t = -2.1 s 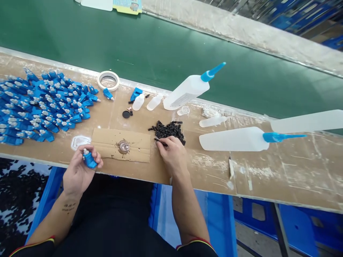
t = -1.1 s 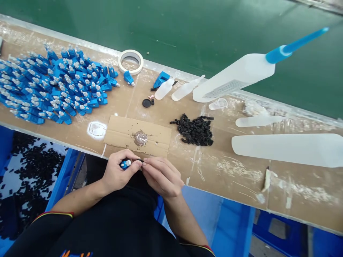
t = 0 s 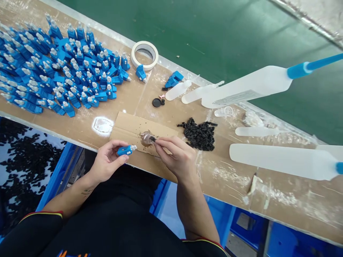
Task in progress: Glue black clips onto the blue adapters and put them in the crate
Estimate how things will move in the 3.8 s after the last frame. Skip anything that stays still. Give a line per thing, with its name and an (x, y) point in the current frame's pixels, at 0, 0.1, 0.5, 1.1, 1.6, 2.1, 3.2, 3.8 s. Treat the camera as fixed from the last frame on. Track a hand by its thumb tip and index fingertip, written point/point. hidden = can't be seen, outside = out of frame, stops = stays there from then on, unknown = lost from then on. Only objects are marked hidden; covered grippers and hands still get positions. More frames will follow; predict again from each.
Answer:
blue adapter with white tip: (125, 151) (125, 151) (127, 153) (128, 155) (128, 155) (131, 157) (151, 176) (154, 182)
small black clip: (153, 138) (154, 139) (168, 137) (154, 140) (152, 140) (162, 140) hidden hidden
left hand: (130, 155)/(128, 146) (129, 155)/(127, 147) (129, 158)/(128, 148) (129, 160)/(130, 152) (128, 160)/(130, 153) (132, 163)/(132, 151) (147, 182)/(153, 187) (150, 191)/(155, 176)
right hand: (157, 143)/(153, 144) (159, 143)/(155, 145) (168, 141)/(169, 141) (157, 142)/(157, 144) (157, 141)/(156, 144) (163, 144)/(165, 147) (154, 184)/(150, 164) (151, 191)/(156, 177)

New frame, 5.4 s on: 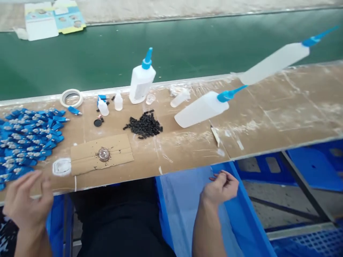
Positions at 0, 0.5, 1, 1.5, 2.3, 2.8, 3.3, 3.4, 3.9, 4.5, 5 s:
blue adapter with white tip: hidden hidden (43, 180) (82, 187) (78, 185) (83, 177) (82, 178) (84, 178) (93, 176) (88, 184) (97, 187)
small black clip: hidden (139, 139) (115, 161) (98, 179) (104, 158) (106, 157) (108, 156) (111, 156) (99, 171) hidden hidden
left hand: (57, 177)/(48, 172) (53, 161)/(45, 152) (39, 181)/(37, 176) (96, 180)/(98, 176) (82, 191)/(77, 175) (83, 177)/(80, 171) (78, 176)/(83, 175) (78, 175)/(84, 175) (101, 182)/(88, 166) (93, 185)/(89, 177) (101, 189)/(96, 183)
right hand: (221, 168)/(216, 167) (141, 139)/(140, 140) (114, 164)/(118, 162) (98, 182)/(103, 178) (110, 162)/(103, 163) (110, 160)/(106, 161) (110, 160)/(110, 159) (111, 159)/(113, 157) (104, 173)/(97, 174) (96, 188)/(84, 181) (99, 188)/(94, 184)

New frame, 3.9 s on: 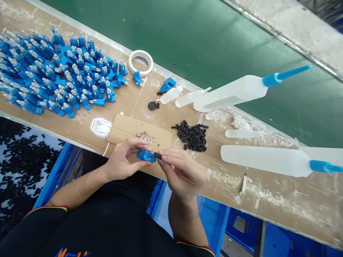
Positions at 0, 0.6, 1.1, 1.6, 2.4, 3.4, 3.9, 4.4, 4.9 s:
blue adapter with white tip: (146, 156) (144, 162) (150, 170) (157, 170) (166, 185) hidden hidden hidden hidden
small black clip: (158, 155) hidden hidden (156, 171) hidden hidden hidden hidden hidden
left hand: (151, 165)/(148, 144) (150, 166)/(151, 157) (152, 173)/(151, 165) (156, 176)/(162, 171) (156, 183)/(174, 188) (163, 193)/(172, 200) (160, 193)/(169, 198) (156, 192)/(164, 197) (120, 156)/(127, 158)
right hand: (158, 159)/(159, 158) (145, 168)/(148, 159) (149, 170)/(151, 166) (164, 185)/(161, 161) (171, 189)/(161, 176) (215, 189)/(211, 188) unknown

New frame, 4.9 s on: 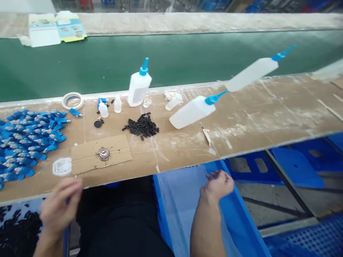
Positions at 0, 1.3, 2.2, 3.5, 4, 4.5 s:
blue adapter with white tip: hidden (24, 191) (76, 185) (95, 170) (90, 173) (99, 182)
small black clip: hidden (128, 161) (108, 159) (103, 163) hidden hidden
left hand: (81, 185)/(83, 183) (18, 181)/(21, 181) (86, 184)/(83, 174) (89, 170)/(101, 166) (91, 175)/(97, 170) (99, 190)/(100, 185)
right hand: (221, 165)/(215, 167) (127, 163)/(128, 161) (111, 163)/(106, 165) (106, 166)/(102, 165) (101, 177)/(92, 179) (100, 189)/(103, 175)

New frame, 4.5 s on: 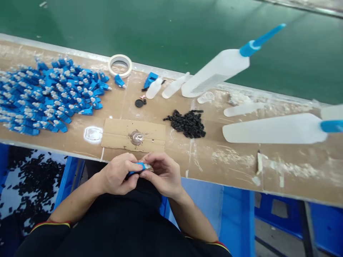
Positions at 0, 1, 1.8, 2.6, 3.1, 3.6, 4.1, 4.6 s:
blue adapter with white tip: (139, 168) (233, 181) hidden hidden hidden hidden hidden hidden
blue adapter with white tip: hidden hidden hidden hidden (76, 124) (100, 142) (124, 160) (110, 150)
small black clip: hidden hidden hidden hidden (212, 152) (144, 175) (138, 155) (141, 140)
left hand: (137, 176)/(143, 172) (168, 188)/(179, 189) (114, 141)/(116, 131) (92, 122)/(89, 109) (78, 124)/(75, 112) (144, 177)/(147, 179) (130, 159)/(134, 153) (111, 154)/(114, 144)
right hand: (139, 175)/(145, 163) (236, 179)/(235, 181) (292, 198)/(272, 185) (193, 130)/(191, 126) (209, 151)/(206, 145) (145, 178)/(143, 181) (144, 158)/(139, 159) (145, 145)/(140, 145)

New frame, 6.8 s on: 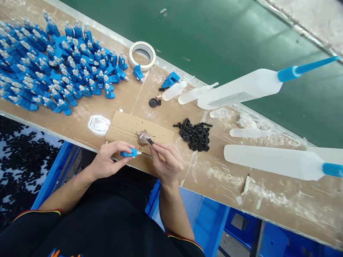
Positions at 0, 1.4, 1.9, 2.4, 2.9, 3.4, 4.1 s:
blue adapter with white tip: (130, 153) (139, 158) (145, 168) (149, 169) (146, 173) (186, 200) (218, 192)
small black clip: (150, 141) (146, 158) hidden hidden hidden hidden hidden
left hand: (130, 158)/(133, 154) (145, 163)/(152, 154) (144, 176)/(149, 179) (149, 182)/(151, 168) (147, 174)/(147, 169) (175, 199)/(199, 197) (164, 198)/(168, 201)
right hand: (152, 146)/(149, 147) (147, 160)/(148, 162) (151, 173)/(149, 160) (150, 176)/(156, 163) (151, 176)/(150, 168) (200, 208)/(183, 195) (224, 192)/(220, 192)

